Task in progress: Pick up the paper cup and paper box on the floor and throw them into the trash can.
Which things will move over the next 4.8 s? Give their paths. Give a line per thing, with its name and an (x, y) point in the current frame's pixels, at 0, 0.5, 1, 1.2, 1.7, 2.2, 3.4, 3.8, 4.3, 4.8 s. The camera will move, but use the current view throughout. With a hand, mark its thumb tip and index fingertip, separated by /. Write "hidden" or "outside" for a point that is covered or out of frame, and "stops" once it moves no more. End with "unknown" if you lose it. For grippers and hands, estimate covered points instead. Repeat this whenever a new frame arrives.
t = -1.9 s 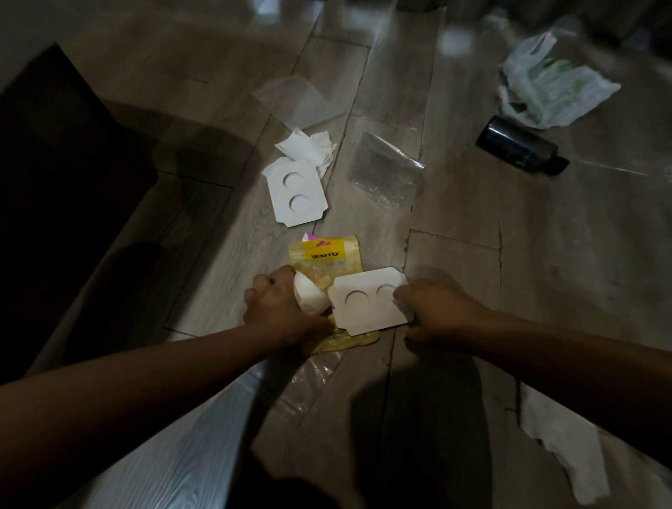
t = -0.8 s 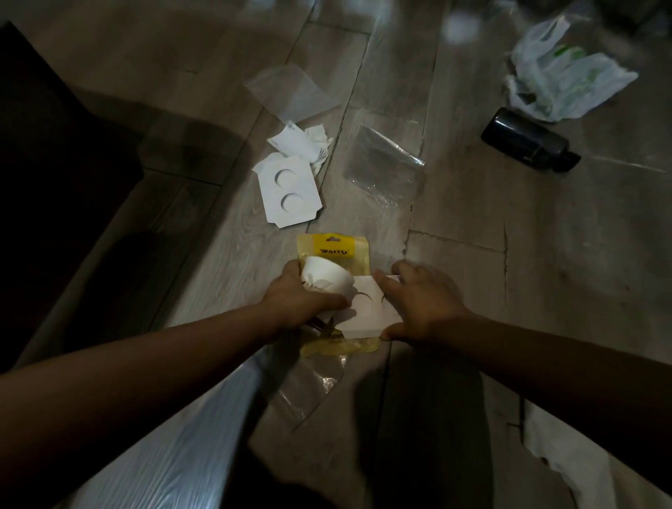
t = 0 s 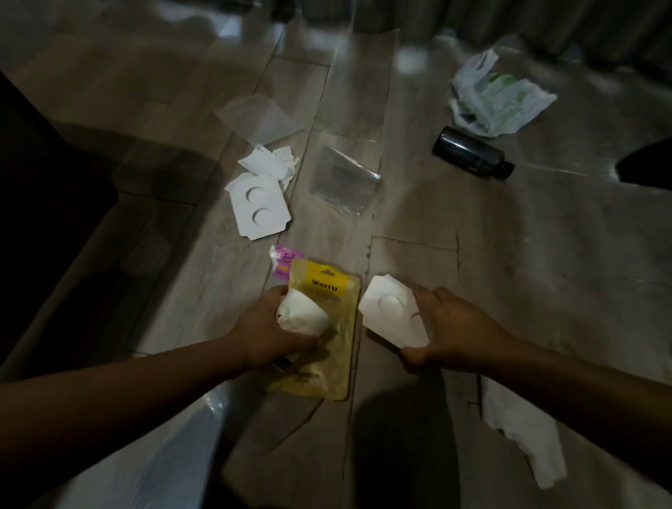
white paper cup with yellow pouch and clear bag: (313, 323) (417, 380) (422, 364) (417, 363) (383, 343) (360, 315) hidden hidden hidden hidden
white paper box with two holes: (394, 311) (520, 372) (509, 380) (504, 379) (466, 366) (460, 312) hidden hidden hidden hidden
long white tissue: (525, 428) (525, 428) (525, 428) (537, 466) (507, 454) (440, 327) hidden hidden hidden hidden
left hand: (317, 343)/(298, 288) (429, 424)/(412, 340) (428, 394)/(413, 323) (424, 389)/(406, 318) (383, 365)/(371, 303) (361, 339)/(352, 288) unknown
right hand: (400, 359)/(408, 281) (511, 416)/(536, 371) (498, 419)/(541, 360) (483, 419)/(537, 346) (449, 403)/(481, 341) (443, 352)/(467, 296) unknown

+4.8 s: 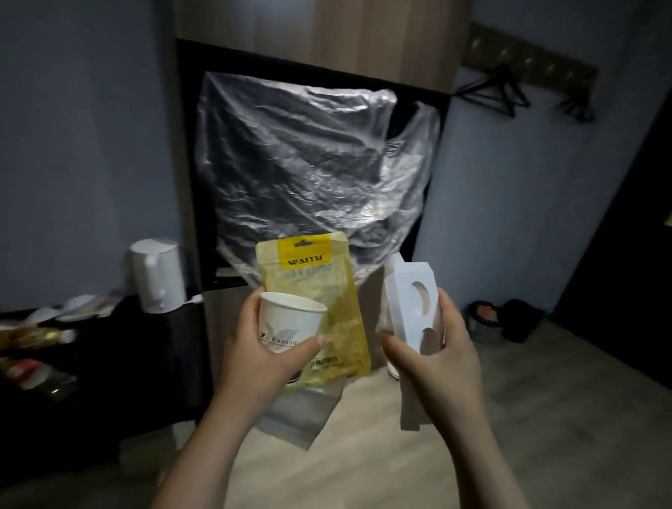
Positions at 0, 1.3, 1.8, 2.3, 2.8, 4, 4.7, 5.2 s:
white paper cup with yellow pouch and clear bag: (304, 317) (502, 247) (532, 242) (525, 229) (527, 233) (509, 267) (492, 314) (485, 327)
white paper box with two holes: (413, 305) (566, 244) (596, 232) (577, 225) (578, 228) (548, 259) (525, 297) (515, 310)
long white tissue: (411, 404) (552, 276) (587, 255) (565, 224) hidden (552, 260) (535, 296) (524, 308)
left hand: (325, 347)/(281, 288) (511, 244)/(498, 224) (543, 238)/(531, 222) (533, 220)/(524, 214) (538, 226)/(527, 219) (521, 255)/(513, 251) (505, 301)/(492, 300) (496, 314)/(484, 312)
right hand: (386, 345)/(420, 281) (546, 249)/(567, 237) (582, 235)/(604, 225) (562, 227)/(577, 218) (567, 228)/(586, 223) (542, 253)/(553, 257) (523, 291)/(529, 294) (512, 303)/(518, 306)

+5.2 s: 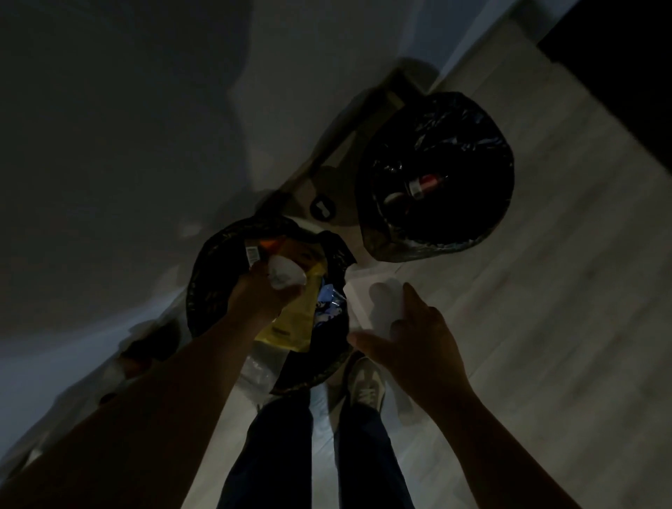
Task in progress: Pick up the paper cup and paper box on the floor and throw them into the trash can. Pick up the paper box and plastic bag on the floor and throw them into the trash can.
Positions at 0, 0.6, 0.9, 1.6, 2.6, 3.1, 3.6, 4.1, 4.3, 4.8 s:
white paper box with two holes: (376, 300) (321, 300) (307, 306) (310, 312) (310, 312) hidden hidden hidden hidden hidden
long white tissue: (403, 404) (327, 376) (300, 365) (246, 429) hidden hidden hidden hidden hidden hidden
left hand: (302, 290)/(268, 258) (259, 306)/(245, 277) (230, 317)/(223, 293) (126, 439)/(138, 360) unknown
right hand: (351, 333)/(395, 277) (293, 333)/(347, 275) (273, 306)/(328, 299) (290, 426)/(295, 353) unknown

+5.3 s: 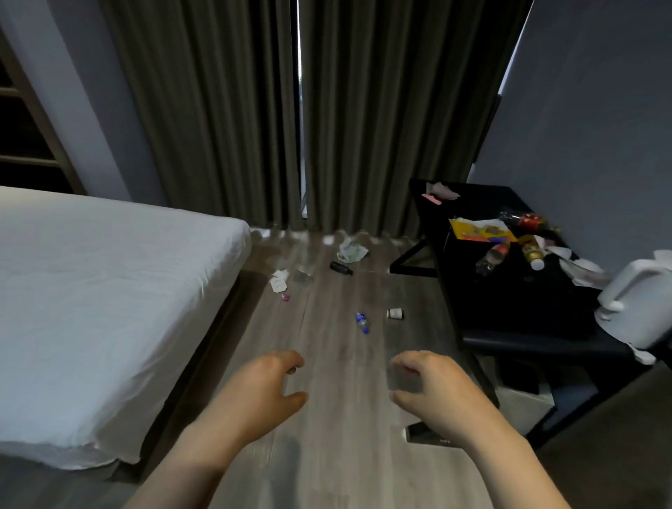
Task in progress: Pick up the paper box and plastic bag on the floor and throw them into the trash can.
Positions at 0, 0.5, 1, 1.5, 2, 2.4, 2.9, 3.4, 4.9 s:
left hand: (313, 389)/(312, 354) (304, 279)/(304, 265) (279, 231)/(281, 224) (280, 205)/(279, 200) (277, 190)/(275, 188) (267, 179)/(268, 179) (279, 186)/(278, 187) (279, 226)/(277, 226) (282, 280)/(276, 274)
right hand: (389, 393)/(385, 360) (357, 289)/(357, 275) (316, 237)/(320, 230) (312, 206)/(315, 203) (306, 191)/(307, 189) (295, 181)/(296, 180) (305, 187)/(306, 188) (302, 220)/(303, 218) (299, 273)/(297, 270)

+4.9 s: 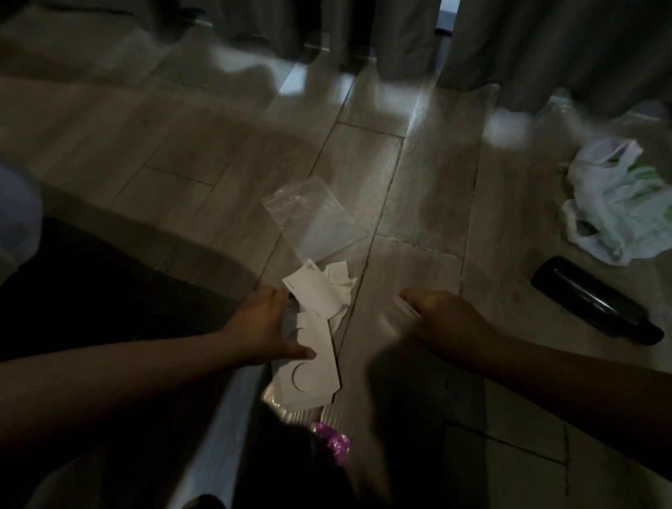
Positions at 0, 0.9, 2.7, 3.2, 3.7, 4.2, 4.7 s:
white paper box with two holes and crumpled paper: (309, 352) (307, 367) hidden (276, 338) stops
crinkled clear plastic wrapper: (401, 315) (402, 290) (363, 266) (363, 266) (363, 266) (349, 251) (333, 255)
small purple packet: (332, 442) (332, 442) (332, 442) (334, 390) (336, 341) (343, 283) (331, 261)
left hand: (316, 353)/(297, 292) (315, 357)/(312, 268) unknown
right hand: (402, 321)/(394, 294) (397, 287)/(397, 290) unknown

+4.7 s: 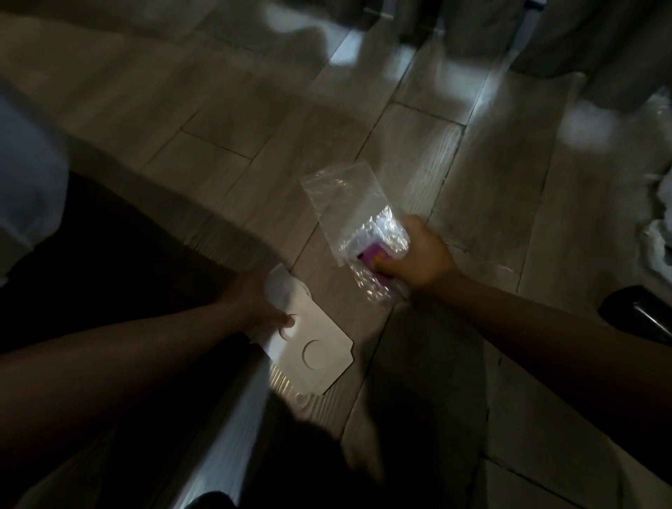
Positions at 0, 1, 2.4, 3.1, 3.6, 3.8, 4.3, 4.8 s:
white paper box with two holes and crumpled paper: (302, 338) (352, 252) hidden hidden hidden hidden hidden hidden
crinkled clear plastic wrapper: (376, 252) (449, 216) hidden hidden hidden hidden hidden hidden
clear zip bag: (348, 204) (437, 201) hidden hidden hidden hidden hidden hidden
small purple packet: (374, 259) (453, 210) hidden hidden hidden hidden hidden hidden
left hand: (294, 322)/(270, 282) (344, 239)/(311, 214) unknown
right hand: (369, 263)/(389, 225) (444, 218)/(469, 181) unknown

